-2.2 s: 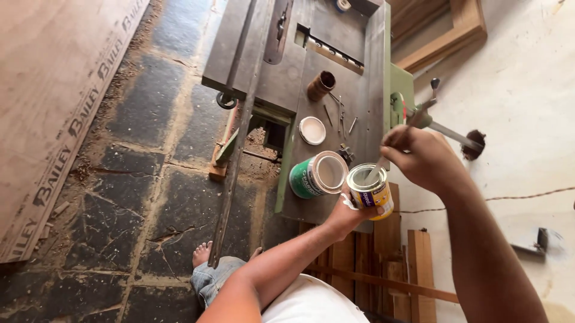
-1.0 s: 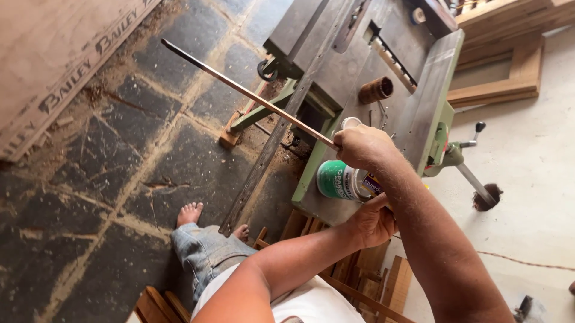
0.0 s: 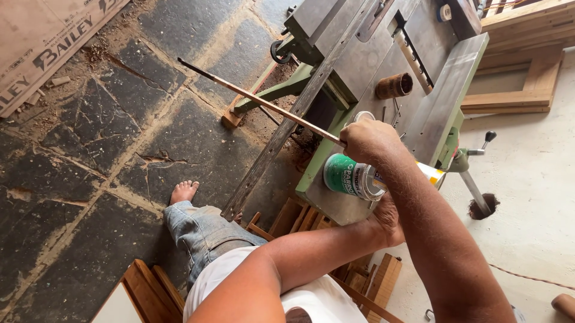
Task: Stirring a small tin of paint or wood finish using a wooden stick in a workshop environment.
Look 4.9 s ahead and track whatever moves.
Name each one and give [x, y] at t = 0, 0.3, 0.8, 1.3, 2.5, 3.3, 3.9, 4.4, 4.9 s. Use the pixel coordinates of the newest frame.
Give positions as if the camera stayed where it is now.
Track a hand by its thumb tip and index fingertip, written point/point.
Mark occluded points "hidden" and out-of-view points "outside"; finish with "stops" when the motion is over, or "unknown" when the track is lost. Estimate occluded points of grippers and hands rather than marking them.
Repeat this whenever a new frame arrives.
small yellow paint tin: [404, 178] [406, 177] [406, 180] [412, 182] [389, 190] [422, 220] [439, 237] [420, 233] [410, 226]
long wooden stirring stick: [271, 107] [273, 106] [273, 105] [271, 105] [279, 97] [501, 130] outside [532, 275] [495, 223]
left hand: [407, 184]/[418, 187] [358, 182]/[371, 184] [413, 186]/[423, 188] [412, 186]/[419, 189] [411, 190]/[410, 191] [411, 244]/[402, 199] [393, 250]/[402, 208] [372, 240]/[382, 205] [366, 229]/[372, 196]
right hand: [353, 151]/[346, 144] [355, 149]/[348, 144] [353, 153]/[346, 146] [354, 149]/[347, 146] [357, 155]/[352, 148] [444, 201]/[447, 197] [467, 249]/[471, 244] [432, 241]/[431, 236] [413, 213]/[410, 212]

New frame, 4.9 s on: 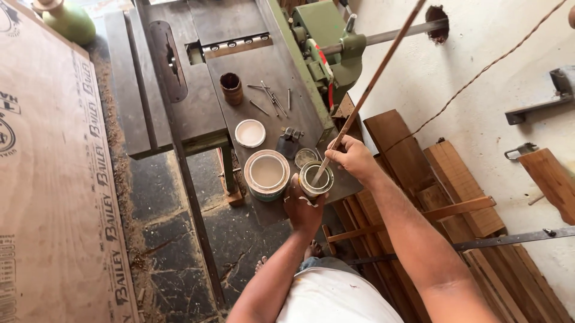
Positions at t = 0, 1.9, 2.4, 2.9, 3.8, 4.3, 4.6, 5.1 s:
small yellow paint tin: [315, 180] hidden hidden hidden [370, 234] stops
long wooden stirring stick: [368, 90] hidden hidden hidden [492, 187] stops
right hand: [327, 152]/[329, 151] outside outside outside outside outside [457, 321]/outside [438, 285]/[434, 285]

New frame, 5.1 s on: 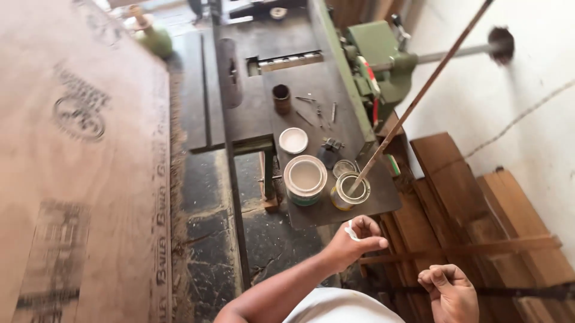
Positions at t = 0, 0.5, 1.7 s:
left hand: [384, 242]/[379, 232] [378, 243]/[375, 244] [365, 246]/[365, 244]
right hand: [436, 267]/[433, 268] [451, 264]/[442, 268] [433, 274]/[428, 277]

